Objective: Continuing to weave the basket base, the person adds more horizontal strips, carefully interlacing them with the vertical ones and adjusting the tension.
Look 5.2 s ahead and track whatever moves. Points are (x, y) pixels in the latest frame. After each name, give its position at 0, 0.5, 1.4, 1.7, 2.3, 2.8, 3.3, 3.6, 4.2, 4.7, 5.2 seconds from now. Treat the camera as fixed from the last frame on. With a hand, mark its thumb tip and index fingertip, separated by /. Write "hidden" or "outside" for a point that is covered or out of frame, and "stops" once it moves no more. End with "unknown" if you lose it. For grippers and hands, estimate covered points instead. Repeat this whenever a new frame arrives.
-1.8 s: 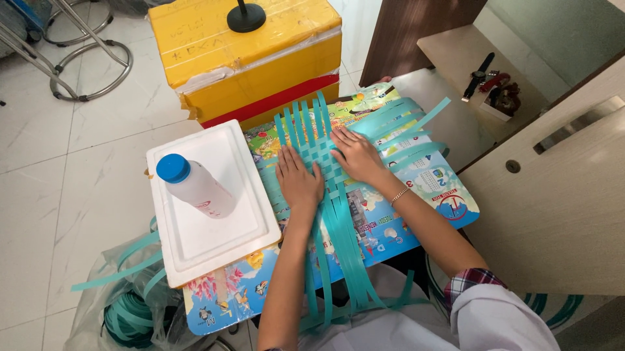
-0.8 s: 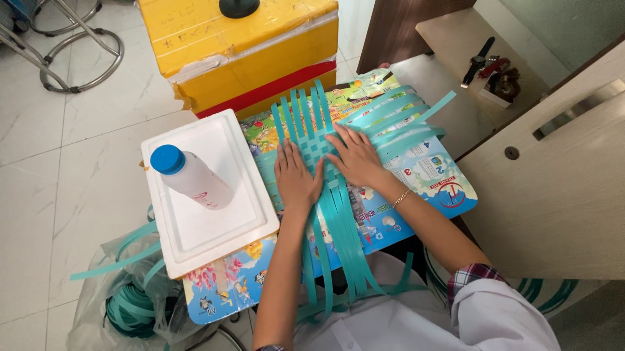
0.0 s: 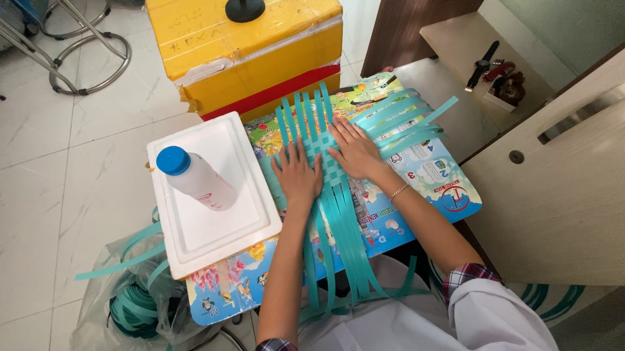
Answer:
left hand: (319, 154)/(299, 139) (330, 152)/(300, 138) (318, 213)/(312, 168) (288, 202)/(286, 147) (313, 210)/(291, 148) (312, 207)/(294, 145) (313, 204)/(297, 144) (309, 195)/(298, 143) (321, 200)/(305, 139) stops
right hand: (328, 149)/(327, 126) (329, 147)/(324, 127) (351, 195)/(346, 151) (362, 193)/(334, 134) (350, 196)/(326, 138) (339, 197)/(324, 138) (337, 197)/(321, 137) (334, 197)/(322, 139) (330, 204)/(309, 144) (328, 205)/(304, 143) (331, 196)/(315, 132)

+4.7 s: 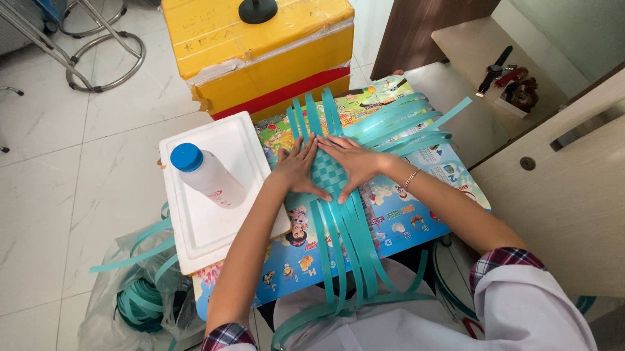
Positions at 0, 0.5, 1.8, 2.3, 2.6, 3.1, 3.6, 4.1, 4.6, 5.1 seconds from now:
left hand: (334, 202)/(318, 140) (334, 202)/(319, 139) (335, 203)/(321, 139) (339, 201)/(328, 144) (344, 193)/(332, 147) (344, 194)/(332, 144) (315, 218)/(299, 158) (323, 212)/(304, 150) (321, 210)/(312, 147) (320, 208)/(308, 151)
right hand: (338, 207)/(316, 145) (341, 198)/(326, 134) (343, 194)/(327, 134) (358, 194)/(343, 131) (348, 198)/(335, 130) (348, 197)/(334, 133) (346, 197)/(332, 136) (344, 199)/(330, 137) (345, 197)/(330, 137) (355, 185)/(343, 143)

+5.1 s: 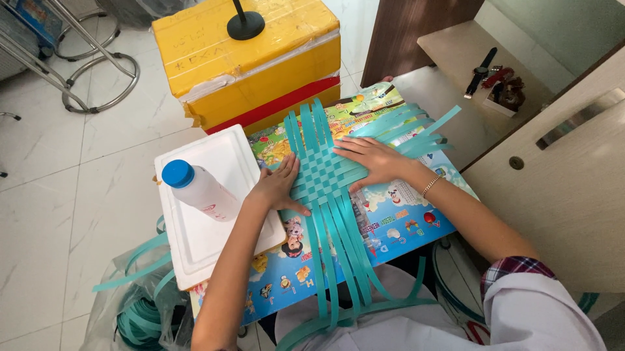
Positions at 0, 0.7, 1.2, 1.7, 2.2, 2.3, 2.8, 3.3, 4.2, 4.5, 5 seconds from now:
long teal plastic strip: hidden hidden hidden hidden hidden hidden hidden hidden hidden (477, 317) (417, 275)
left hand: (314, 217)/(300, 161) (321, 182)/(304, 157) (327, 173)/(302, 157) (325, 173)/(300, 158) (322, 179)/(298, 160) (323, 181)/(297, 161) (319, 184)/(300, 166) outside (398, 335)/(417, 321) (417, 344)/(434, 337) (399, 290)/(394, 256)
right hand: (347, 193)/(333, 151) (337, 164)/(327, 146) (336, 161)/(329, 149) (327, 162)/(327, 152) (314, 164)/(309, 150) (314, 165)/(309, 153) (327, 177)/(318, 170) (507, 336)/(473, 330) (443, 273)/(436, 272) (447, 289)/(446, 295) (445, 298)/(425, 299)

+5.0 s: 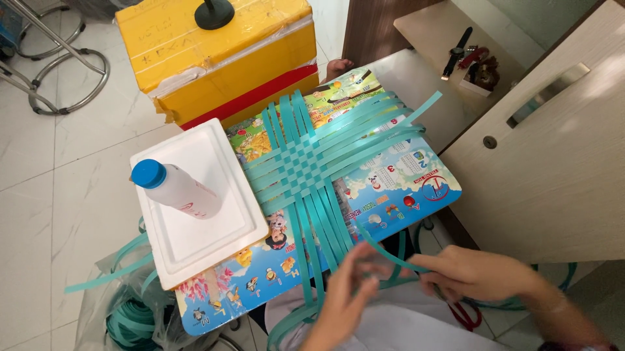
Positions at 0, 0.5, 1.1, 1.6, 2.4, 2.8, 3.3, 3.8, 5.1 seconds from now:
long teal plastic strip: (395, 259) (407, 265) (397, 247) (386, 248) (385, 241) (388, 234) (384, 227) (383, 222) (362, 219)
left hand: (376, 276)/(372, 243) (371, 208)/(370, 201) (333, 156)/(343, 153) (325, 159)/(337, 158) (333, 173)/(338, 163) (332, 170)/(339, 157) (332, 168)/(336, 161) (337, 168)/(336, 162) (314, 155)/(312, 164)
right hand: (423, 280)/(404, 282) (385, 227)/(371, 222) (368, 186)/(362, 184) (357, 189)/(350, 187) (354, 182)/(350, 174) (345, 167)/(348, 171) (345, 173)/(349, 178) (347, 171)/(344, 179) (347, 162)/(349, 165)

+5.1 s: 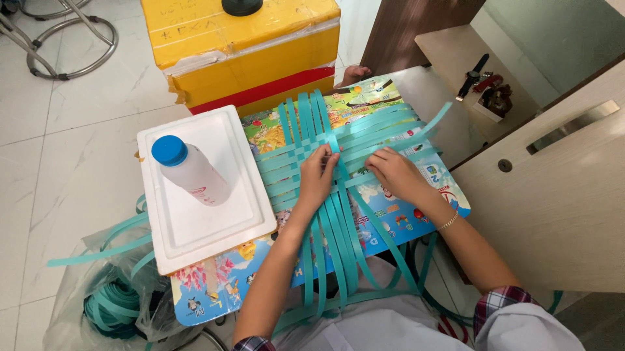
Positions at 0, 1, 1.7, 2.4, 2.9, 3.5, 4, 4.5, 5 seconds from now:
long teal plastic strip: (376, 222) (366, 222) (384, 232) (384, 229) (383, 228) (380, 230) (381, 231) (392, 218) (393, 218)
left hand: (336, 153)/(332, 162) (358, 173)/(352, 165) (367, 166)/(371, 161) (371, 139)/(383, 130) (390, 161)/(384, 146) (386, 143)/(382, 140) (388, 143)/(386, 140) (394, 151)/(393, 147) (377, 147)/(381, 138)
right hand: (367, 164)/(369, 167) (363, 166)/(361, 158) (383, 180)/(382, 178) (393, 176)/(392, 176) (391, 177)/(390, 177) (391, 178)/(387, 179) (389, 177)/(388, 175) (391, 156)/(389, 160) (383, 165)/(383, 157)

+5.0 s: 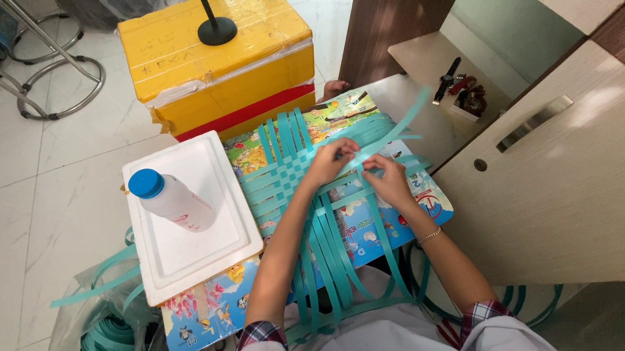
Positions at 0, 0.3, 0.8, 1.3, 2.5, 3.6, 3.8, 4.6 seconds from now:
long teal plastic strip: (379, 224) (378, 224) (382, 226) (377, 219) (338, 230) (347, 216) stops
left hand: (356, 157)/(359, 149) (352, 154)/(356, 148) (353, 151)/(357, 157) (310, 135)/(316, 129) (311, 137)/(298, 119) (341, 164)/(341, 158) (341, 154)/(341, 152) (346, 155)/(336, 137)
right hand: (364, 174)/(363, 167) (363, 175)/(362, 168) (363, 170)/(364, 168) (366, 167)/(364, 164) (337, 220)/(342, 223) (369, 156)/(367, 160) (372, 156)/(369, 162) (353, 156)/(356, 154)

